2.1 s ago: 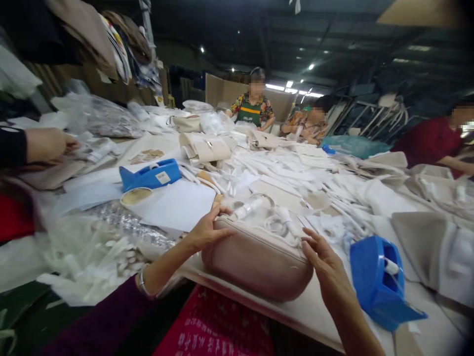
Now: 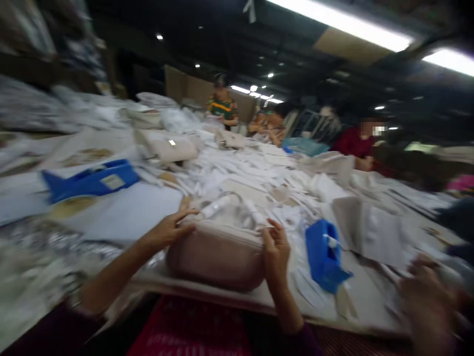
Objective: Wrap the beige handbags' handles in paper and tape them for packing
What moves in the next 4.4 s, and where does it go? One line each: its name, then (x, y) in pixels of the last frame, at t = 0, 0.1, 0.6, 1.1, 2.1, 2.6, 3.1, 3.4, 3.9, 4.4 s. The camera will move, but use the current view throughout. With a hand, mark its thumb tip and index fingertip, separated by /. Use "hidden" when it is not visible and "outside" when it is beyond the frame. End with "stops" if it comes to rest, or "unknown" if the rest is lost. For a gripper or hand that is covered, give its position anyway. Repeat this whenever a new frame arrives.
beige handbag with wrapped handles: (218, 247) (218, 248) (199, 254) (191, 250) (223, 247) (225, 245) (223, 244) (224, 245) (229, 247) (227, 250)
left hand: (199, 225)/(199, 214) (196, 237)/(194, 215) (187, 237)/(187, 214) (177, 249)/(187, 240) (194, 242)/(182, 225) (193, 241)/(177, 226) (192, 243)/(179, 224) (192, 243)/(182, 227) (194, 245)/(188, 226) (198, 231)/(196, 232)
right hand: (264, 229)/(266, 220) (259, 228)/(265, 220) (212, 238)/(215, 219) (203, 241)/(209, 233) (266, 259)/(256, 255) (259, 242)/(253, 230) (257, 235)/(260, 228) (260, 240)/(263, 225) (270, 241)/(259, 234) (254, 237)/(254, 229)

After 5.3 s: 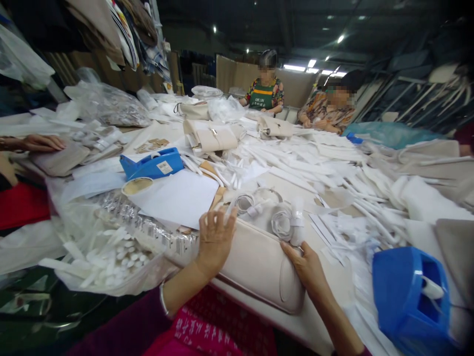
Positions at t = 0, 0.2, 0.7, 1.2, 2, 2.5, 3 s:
beige handbag with wrapped handles: (256, 255) (255, 257) (251, 255) (249, 249) (247, 243) stops
left hand: (237, 227)/(240, 213) (264, 247)/(275, 237) (261, 245)/(266, 233) (250, 213)/(249, 204) (249, 208)/(255, 194) (251, 204)/(249, 195) (249, 201)/(242, 184)
right hand: (284, 242)/(286, 244) (284, 243)/(291, 243) (279, 223)/(279, 205) (266, 223)/(269, 210) (262, 225)/(262, 211) (263, 228)/(257, 209) (263, 229)/(259, 212)

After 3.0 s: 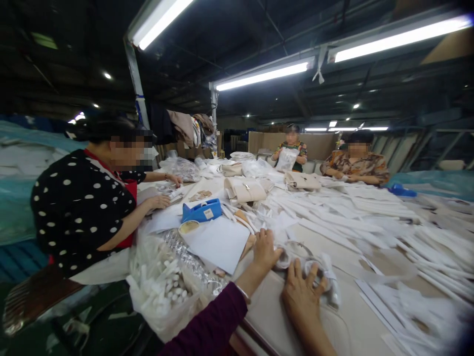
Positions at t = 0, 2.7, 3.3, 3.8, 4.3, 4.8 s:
beige handbag with wrapped handles: (285, 302) (276, 254) (281, 284) (280, 271) (278, 260) (278, 261)
left hand: (280, 250)/(273, 233) (240, 208)/(236, 209) (235, 212)/(232, 215) unknown
right hand: (297, 284)/(292, 264) (243, 207)/(243, 210) unknown

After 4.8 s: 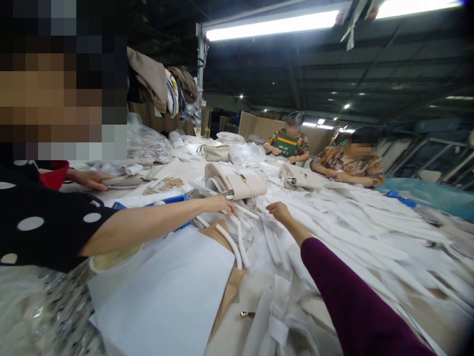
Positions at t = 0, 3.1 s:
beige handbag with wrapped handles: (285, 336) outside
left hand: (233, 209)/(228, 215) outside

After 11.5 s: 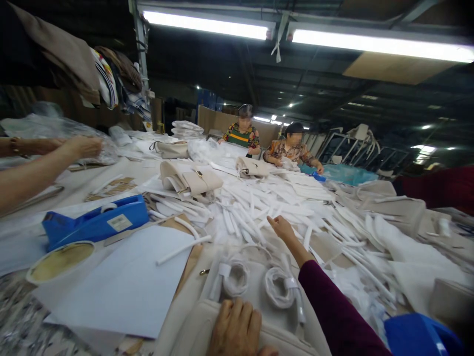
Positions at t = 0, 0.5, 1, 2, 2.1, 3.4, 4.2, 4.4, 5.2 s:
beige handbag with wrapped handles: (248, 326) outside outside outside outside outside outside outside outside
single white foam tube: hidden (266, 194) outside (323, 300) (323, 300) (323, 300) (323, 300) (323, 300) hidden
left hand: (275, 351)/(256, 319) outside/(259, 327) outside/(277, 328) outside/(265, 355) outside (261, 336)/(256, 327) (259, 267)/(259, 268) (260, 263)/(260, 264) unknown
right hand: (270, 218)/(272, 224) (279, 219)/(276, 216) outside unknown

